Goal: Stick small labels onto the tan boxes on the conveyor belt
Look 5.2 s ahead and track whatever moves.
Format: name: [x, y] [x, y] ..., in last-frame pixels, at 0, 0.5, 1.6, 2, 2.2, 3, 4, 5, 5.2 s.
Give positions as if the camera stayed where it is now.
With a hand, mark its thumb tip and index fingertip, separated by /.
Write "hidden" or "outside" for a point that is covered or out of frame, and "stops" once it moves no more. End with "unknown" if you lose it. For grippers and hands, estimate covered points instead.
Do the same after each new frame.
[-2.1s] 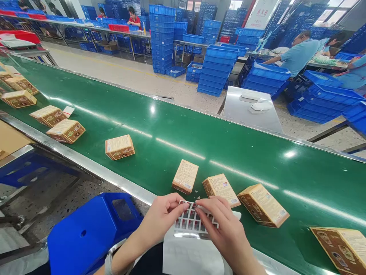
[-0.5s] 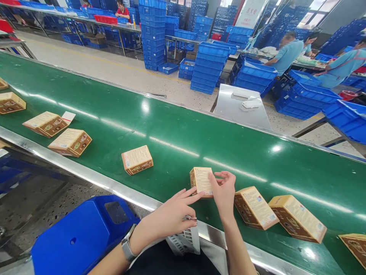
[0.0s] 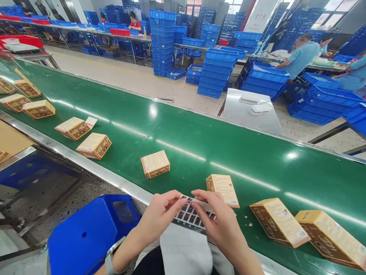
sheet of small labels: [192, 215] [189, 211] [186, 214] [178, 233] [184, 224] [191, 232] [170, 232] [173, 233] [177, 227]
tan box: [156, 163] [156, 163] [156, 163] [189, 173] [193, 173] [208, 180] [287, 216] stops
tan box: [94, 145] [94, 145] [94, 145] [94, 145] [94, 145] [94, 145] [94, 145] [184, 185] [196, 193]
left hand: [186, 200]/[184, 211] [183, 200]/[185, 209] [171, 193]/[165, 207] [174, 197]/[174, 208] [185, 200]/[183, 208] [202, 210]/[194, 219] [160, 207]/[161, 215] [174, 222]/[175, 230] [173, 216]/[176, 221]
right hand: [195, 205]/[192, 195] [195, 200]/[189, 198] [203, 196]/[204, 186] [195, 172]/[207, 155] [202, 170]/[206, 160] [218, 173]/[226, 172] [189, 188]/[187, 186] [187, 174]/[193, 172] [201, 175]/[206, 170]

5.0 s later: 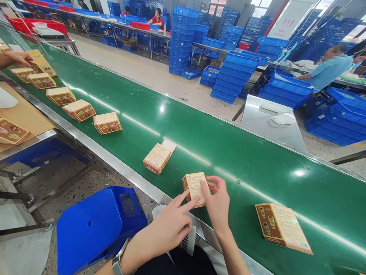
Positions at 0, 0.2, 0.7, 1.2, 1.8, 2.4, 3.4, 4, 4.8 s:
sheet of small labels: [186, 239] [195, 236] [209, 240] [226, 245] [215, 250] [232, 265] [228, 245] [252, 250] [240, 246]
tan box with end flap: [158, 158] [158, 158] [170, 165] [201, 180] [218, 206] [228, 218] [199, 189] [225, 193] [225, 193]
tan box: [196, 189] outside stops
left hand: [188, 228]/[189, 237] [191, 222]/[192, 228] [175, 169]/[162, 151] [193, 198]/[189, 165] [206, 227]/[216, 182] [205, 235]/[225, 188] [201, 203]/[196, 170] [242, 234]/[234, 216] [247, 240]/[240, 239]
right hand: [204, 179]/[209, 178] [222, 184]/[226, 178] unknown

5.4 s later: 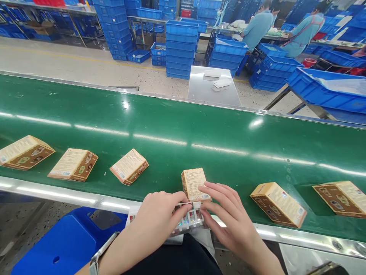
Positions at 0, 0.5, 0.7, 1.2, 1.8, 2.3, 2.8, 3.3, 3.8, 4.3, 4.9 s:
sheet of small labels: [188, 220] [168, 215] [173, 215] [182, 211] [204, 217] [194, 225] [185, 219] [186, 222] [195, 224] [221, 234] [185, 226]
tan box with end flap: [195, 185] [208, 187] [212, 189] [223, 190] [238, 196] outside stops
tan box: [129, 167] [129, 167] [129, 167] [129, 167] [129, 167] [129, 167] [129, 167] [201, 172] [212, 173] [287, 188] [287, 188]
left hand: [187, 204]/[182, 212] [203, 225]/[195, 228] [209, 226]/[202, 228] [218, 222]/[212, 224] [236, 223]/[228, 222] [192, 217]/[188, 224] [183, 212]/[180, 214] [194, 213]/[193, 218] [204, 213]/[203, 219] [217, 233]/[212, 231] [187, 216]/[184, 226]
right hand: [208, 209]/[202, 212] [217, 181]/[215, 184] [221, 182]/[220, 185] [232, 171]/[225, 168] [235, 172]/[227, 168] [204, 215]/[199, 208] [220, 188]/[223, 179] [212, 167]/[209, 167] [218, 168]/[220, 172] [228, 193]/[222, 184] [203, 217]/[196, 215]

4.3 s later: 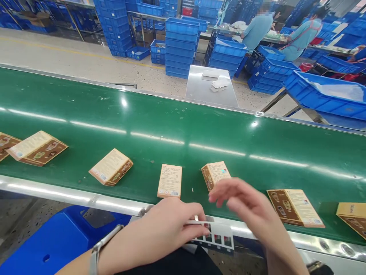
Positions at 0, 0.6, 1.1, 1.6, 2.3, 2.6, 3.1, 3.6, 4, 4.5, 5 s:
sheet of small labels: [210, 234] [176, 226] [198, 220] [200, 235] [221, 235] [202, 233] [185, 219] [193, 241] [204, 235] [206, 232] [190, 216]
tan box: [111, 167] [111, 167] [111, 167] [111, 167] [111, 167] [111, 167] [111, 167] [195, 183] [219, 186] [219, 186] [228, 190]
left hand: [207, 232]/[202, 231] [178, 216]/[175, 226] [194, 214]/[190, 222] [205, 231]/[201, 232] [218, 233]/[211, 234] [192, 225]/[184, 227] [180, 213]/[173, 221] [184, 230]/[179, 235] [202, 225]/[197, 230] [207, 225]/[203, 226] [189, 208]/[184, 214]
right hand: [219, 193]/[214, 185] [194, 216]/[187, 215] [224, 211]/[223, 215] [228, 185]/[221, 184] [225, 203]/[222, 197] [206, 222]/[203, 220] [197, 210]/[191, 211] [206, 184]/[217, 169] [226, 181]/[224, 184] [230, 179]/[238, 175] [197, 207]/[192, 203]

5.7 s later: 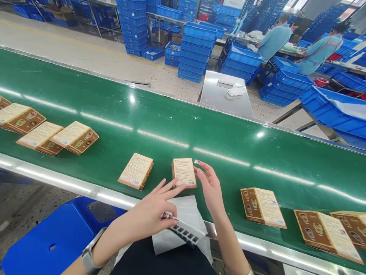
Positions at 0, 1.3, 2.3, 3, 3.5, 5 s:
sheet of small labels: [184, 231] [197, 233] [184, 239] [206, 243] [187, 231] [185, 226]
left hand: [175, 221]/[171, 227] [195, 227]/[192, 223] [174, 225]/[175, 232] [194, 232]/[193, 233] [182, 221]/[182, 225] [174, 211]/[173, 217]
right hand: [199, 169]/[198, 164] [209, 226]/[202, 219] [198, 178]/[196, 181] [217, 182]/[216, 175] [196, 223]/[192, 222] [186, 164]/[186, 169]

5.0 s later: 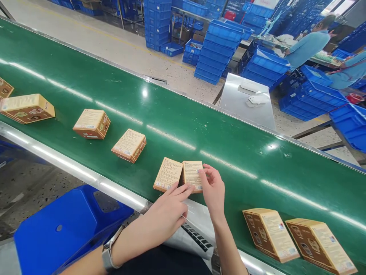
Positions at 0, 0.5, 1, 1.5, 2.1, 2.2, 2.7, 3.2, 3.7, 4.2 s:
sheet of small labels: [196, 235] [203, 229] [197, 231] [201, 250] [213, 258] [214, 260] [240, 266] [204, 230] [208, 242] [213, 253]
left hand: [185, 217]/[183, 223] [201, 220]/[201, 221] [199, 219]/[196, 221] [194, 229]/[191, 234] [207, 236]/[205, 243] [209, 238]/[207, 245] [224, 238]/[221, 239] [207, 217]/[204, 220] [203, 215]/[200, 219] [211, 227]/[208, 232]
right hand: [202, 170]/[200, 174] [213, 209]/[208, 198] [209, 226]/[204, 224] [225, 191]/[221, 193] [231, 194]/[229, 200] [231, 193]/[232, 201] [255, 215]/[249, 202] [217, 222]/[209, 220] [231, 184]/[226, 184] [232, 187]/[230, 190]

